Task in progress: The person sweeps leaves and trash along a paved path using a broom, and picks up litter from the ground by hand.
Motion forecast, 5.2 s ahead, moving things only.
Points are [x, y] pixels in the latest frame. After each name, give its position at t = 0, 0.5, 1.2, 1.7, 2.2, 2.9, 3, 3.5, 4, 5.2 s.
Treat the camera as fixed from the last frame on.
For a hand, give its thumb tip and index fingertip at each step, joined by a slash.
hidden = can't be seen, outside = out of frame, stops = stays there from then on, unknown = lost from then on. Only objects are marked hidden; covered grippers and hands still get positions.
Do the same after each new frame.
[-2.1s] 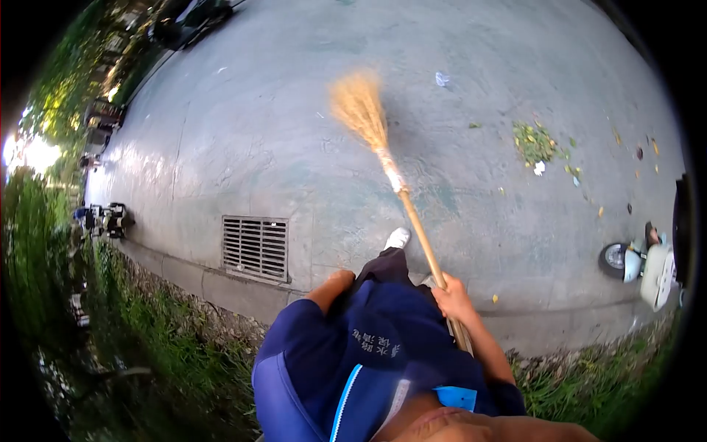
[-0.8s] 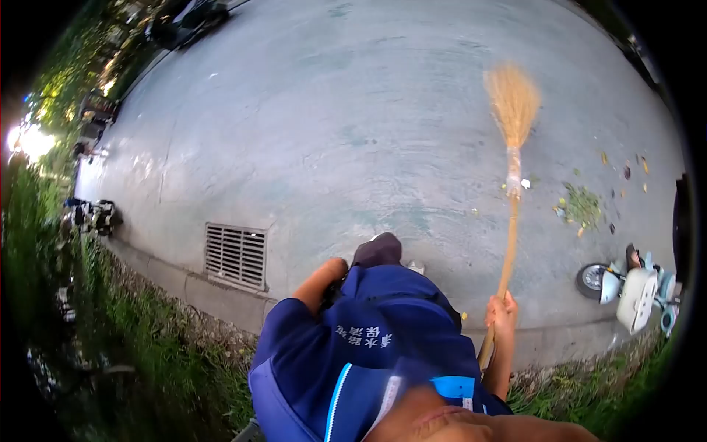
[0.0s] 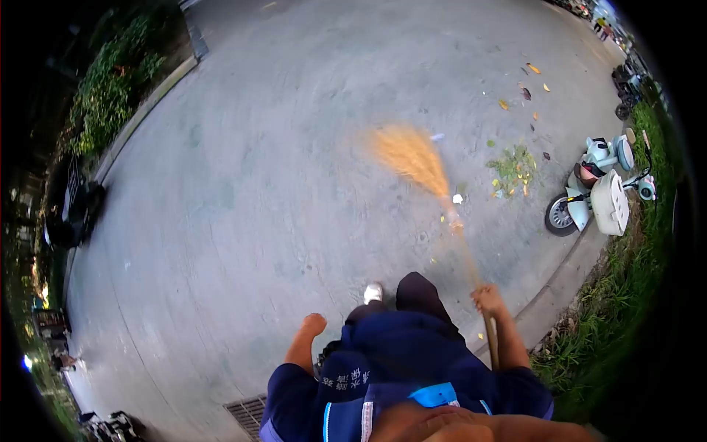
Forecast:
straw broom with bamboo handle: [462, 241] [453, 106] [463, 42] [476, 65] [487, 45] [430, 11] [406, 5] [398, 27] [468, 89] [396, 40]
left hand: [325, 324]/[322, 325] [337, 202]/[335, 206] [370, 70]/[367, 74] [437, 41]/[436, 44] [479, 51]/[485, 56] [429, 24]/[431, 28] [412, 20]/[413, 23] [387, 28]/[384, 30] [438, 101]/[438, 105] [362, 32]/[362, 32]
right hand: [474, 294]/[476, 297] [462, 154]/[464, 153] [461, 62]/[461, 62] [478, 82]/[479, 87] [490, 35]/[490, 38] outside outside outside [416, 14]/[416, 22] outside

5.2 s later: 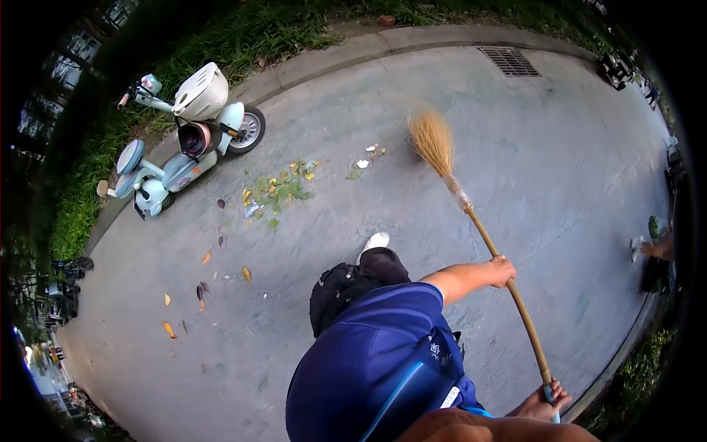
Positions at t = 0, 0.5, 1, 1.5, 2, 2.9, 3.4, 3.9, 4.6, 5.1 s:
straw broom with bamboo handle: [482, 230] [341, 278] [237, 287] [400, 321] [218, 315] [254, 243] [194, 216] [185, 188] [109, 241] [126, 281]
pile of leaves and litter: [277, 191] [238, 225] [144, 284] [162, 282] stops
left hand: [503, 287]/[504, 285] [378, 296]/[382, 294] [274, 296]/[274, 293] [446, 384]/[447, 375] [258, 315]/[258, 314] [282, 194]/[280, 197] [220, 194]/[220, 193] [186, 147]/[186, 147] [127, 218]/[127, 219] [134, 257]/[134, 257]
right hand: [573, 398]/[560, 399] [495, 354]/[482, 364] [369, 330]/[360, 332] outside [324, 346]/[320, 349] [310, 30]/[312, 41] [187, 81]/[191, 86] [163, 52]/[168, 51] [93, 156]/[97, 159] [96, 188]/[98, 191]

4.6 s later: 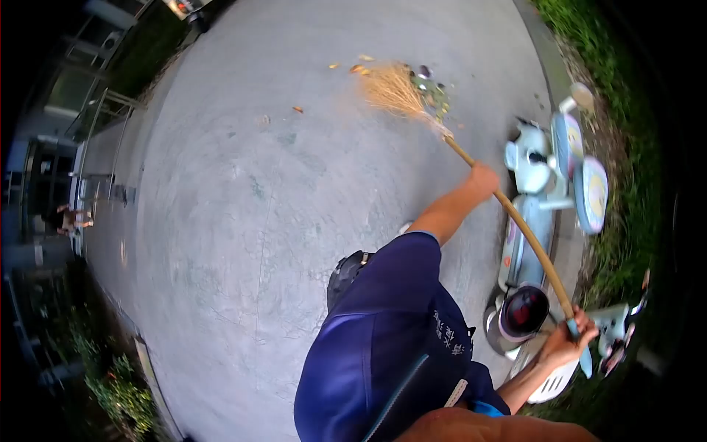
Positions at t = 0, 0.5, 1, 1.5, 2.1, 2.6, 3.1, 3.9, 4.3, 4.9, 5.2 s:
straw broom with bamboo handle: [466, 157] [386, 135] [434, 40] [402, 13] outside outside outside [373, 16] [300, 40] [296, 35] outside
pile of leaves and litter: [426, 92] [426, 92] [426, 92] [426, 92] [426, 92] [426, 92] [426, 92] [426, 92] [426, 92] [426, 92] outside
left hand: [493, 195]/[492, 193] [426, 164]/[425, 163] [462, 76]/[463, 74] [422, 19]/[421, 18] outside outside outside/[409, 2] [372, 19]/[375, 21] [272, 48]/[273, 52] [280, 55]/[280, 57] [343, 15]/[343, 15]
right hand: [599, 334]/[585, 333] [582, 196]/[573, 201] [580, 74]/[573, 82] outside outside outside outside outside [176, 102]/[177, 100] [168, 34]/[174, 28] outside

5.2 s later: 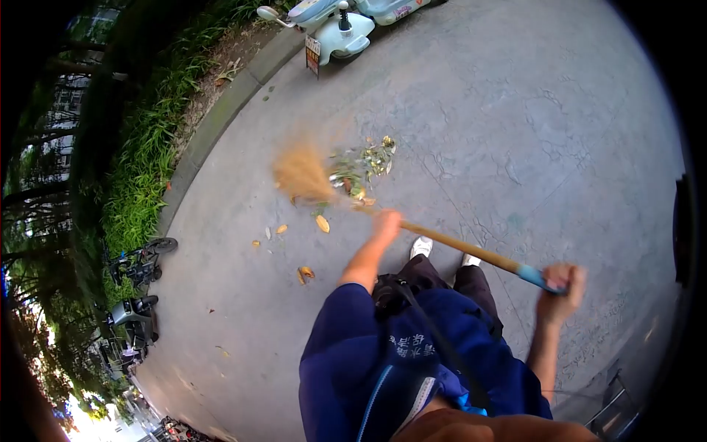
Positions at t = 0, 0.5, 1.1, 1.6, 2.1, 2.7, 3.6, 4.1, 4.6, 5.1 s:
straw broom with bamboo handle: [381, 217] [438, 276] [442, 325] [373, 311] [437, 346] [389, 243] [229, 161] [197, 120] [206, 61] [233, 4]
pile of leaves and litter: [356, 171] [300, 227] [276, 287] [238, 336] [232, 260] stops
left hand: [395, 222]/[395, 221] [476, 311]/[473, 301] [468, 330]/[470, 326] [415, 312]/[410, 306] [485, 353]/[481, 348] [448, 263]/[445, 258] [260, 136]/[261, 135] [215, 104]/[218, 103] [217, 58]/[220, 57] [232, 19]/[231, 19]
right hand: [582, 271]/[568, 285] [590, 387]/[581, 392] [576, 420]/[565, 427] [560, 359]/[559, 355] [628, 383]/[622, 381] [611, 397]/[596, 400] [377, 19]/[377, 27] [308, 30]/[305, 35] [296, 48]/[291, 51] [213, 59]/[212, 58]

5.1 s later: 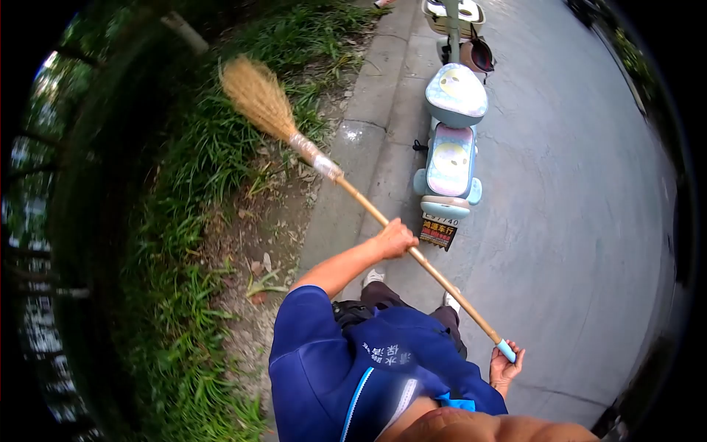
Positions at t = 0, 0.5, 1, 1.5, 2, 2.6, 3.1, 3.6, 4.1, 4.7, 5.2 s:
straw broom with bamboo handle: [365, 202] [378, 104] [393, 100] [377, 104] [355, 99] [364, 274] outside [427, 440] outside outside outside
left hand: [408, 245]/[409, 246] [409, 148]/[405, 143] [407, 133]/[407, 123] [454, 157]/[432, 149] [411, 126]/[407, 124] [461, 238]/[444, 232] outside [466, 440]/[461, 437] [464, 441]/[462, 440] [482, 424]/[482, 426] outside
right hand: [526, 349]/[518, 348] [407, 276]/[411, 267] [374, 173]/[379, 173] [509, 355]/[514, 337] [358, 134]/[370, 148] unknown

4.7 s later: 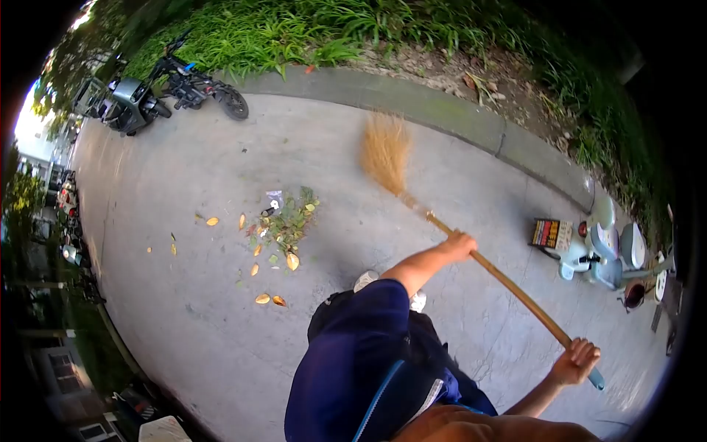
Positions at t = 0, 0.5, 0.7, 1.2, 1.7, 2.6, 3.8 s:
straw broom with bamboo handle: [445, 229] [307, 178] [295, 189] [447, 358] [372, 370] [267, 184] [200, 108]
left hand: [475, 253]/[473, 252] [346, 195]/[347, 194] [337, 208]/[340, 208] [443, 425]/[446, 419] [399, 404]/[398, 401] [316, 211]/[316, 210] [232, 111]/[232, 111]
right hand: [599, 360]/[586, 367] [424, 253]/[421, 249] [449, 272]/[435, 275] outside outside [368, 316]/[357, 312] [239, 59]/[237, 68]

